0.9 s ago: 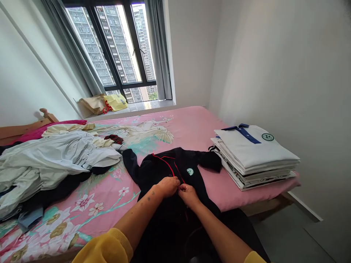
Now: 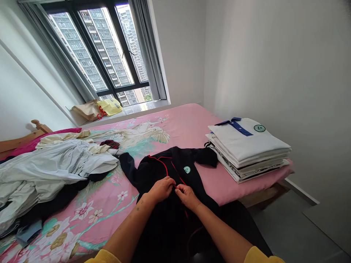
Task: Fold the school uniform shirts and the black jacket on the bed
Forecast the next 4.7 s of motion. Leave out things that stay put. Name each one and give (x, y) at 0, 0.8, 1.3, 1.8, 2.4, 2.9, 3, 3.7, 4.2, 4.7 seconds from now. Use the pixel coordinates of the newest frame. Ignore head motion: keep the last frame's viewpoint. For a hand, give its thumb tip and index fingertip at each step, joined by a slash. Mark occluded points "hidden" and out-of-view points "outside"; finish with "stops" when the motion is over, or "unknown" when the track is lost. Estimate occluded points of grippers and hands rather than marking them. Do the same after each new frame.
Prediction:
black jacket with red trim: (170, 192) (171, 191) (169, 194) (169, 198) (168, 198) (172, 198) (171, 198) (173, 199) (173, 197) (171, 195)
left hand: (172, 186)/(176, 185) (168, 178)/(174, 179) (175, 188)/(175, 191) (169, 184)/(169, 186) (173, 184)/(174, 186) (173, 182)/(177, 179) (174, 190)/(180, 185) (180, 201)/(181, 205) (173, 180)/(177, 179) (146, 186)/(138, 180)
right hand: (176, 190)/(177, 194) (179, 190)/(181, 195) (178, 191)/(178, 195) (180, 210)/(184, 216) (178, 196)/(177, 201) (184, 209)/(184, 210) (184, 209)/(183, 211) (184, 212)/(183, 217) (186, 215)/(185, 219) (185, 213)/(184, 215)

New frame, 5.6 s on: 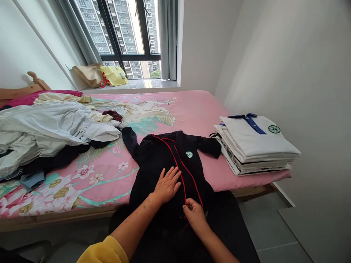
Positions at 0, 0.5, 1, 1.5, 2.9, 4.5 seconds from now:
black jacket with red trim: (172, 177) (171, 177) (171, 173) (173, 173) (164, 158) (166, 188)
left hand: (180, 183)/(182, 171) (169, 166)/(171, 161) (174, 153)/(169, 155) (172, 150)/(169, 154) (133, 143)/(128, 139) outside
right hand: (182, 206)/(182, 207) (185, 170)/(181, 169) (177, 157)/(179, 155) (182, 139)/(181, 143) (202, 141)/(203, 139) (208, 246)/(202, 242)

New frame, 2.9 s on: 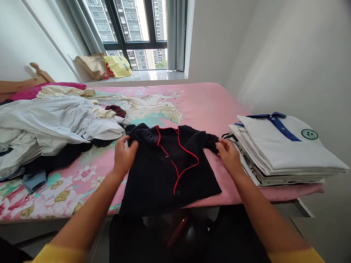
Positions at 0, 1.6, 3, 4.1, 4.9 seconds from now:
black jacket with red trim: (171, 165) (174, 199) (168, 204) (167, 198) (168, 201)
left hand: (136, 146)/(130, 141) outside outside (169, 236)/(171, 233) (170, 245)/(173, 246)
right hand: (217, 146)/(217, 143) outside (171, 221)/(175, 215) (181, 236)/(179, 239) (181, 240)/(176, 242)

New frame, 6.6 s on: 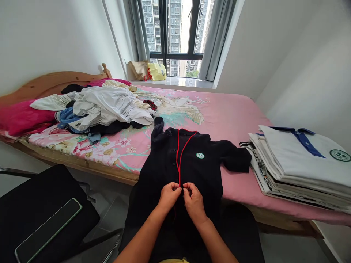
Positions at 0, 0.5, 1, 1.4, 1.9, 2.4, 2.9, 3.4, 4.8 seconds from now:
left hand: (181, 189)/(182, 190) (179, 188)/(183, 184) (175, 182)/(178, 175) (175, 180)/(177, 181) (175, 181)/(179, 182) (176, 182)/(174, 182) (171, 175)/(173, 173) (181, 158)/(176, 160) (181, 159)/(180, 161)
right hand: (186, 189)/(184, 186) (179, 185)/(181, 181) (181, 183)/(181, 186) (180, 181)/(178, 182) (182, 181)/(180, 183) (179, 182)/(181, 185) (181, 165)/(179, 168) (175, 166)/(180, 169) (182, 166)/(182, 169)

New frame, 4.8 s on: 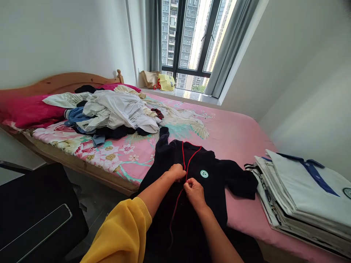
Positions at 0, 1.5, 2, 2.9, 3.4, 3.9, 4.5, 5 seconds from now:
black jacket with red trim: (182, 189) (180, 188) (180, 188) (181, 189) (180, 188) (180, 183) stops
left hand: (185, 173)/(184, 176) (181, 182)/(179, 180) (182, 181)/(181, 179) (181, 180)/(178, 177) (181, 181)/(182, 181) (180, 166)/(182, 167) (186, 161)/(188, 161) (181, 167)/(185, 165)
right hand: (187, 183)/(186, 186) (185, 183)/(184, 183) (183, 182)/(184, 183) (185, 181)/(185, 183) (189, 171)/(188, 172) (182, 167)/(186, 169) (192, 168)/(194, 170) (190, 168)/(189, 170)

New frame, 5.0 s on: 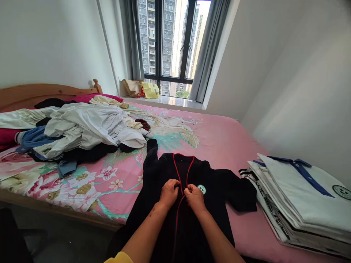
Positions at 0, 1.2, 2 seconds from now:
black jacket with red trim: (179, 207) (176, 201) (175, 200)
right hand: (187, 189)/(185, 190) (180, 187)/(179, 187) (180, 188)/(179, 187)

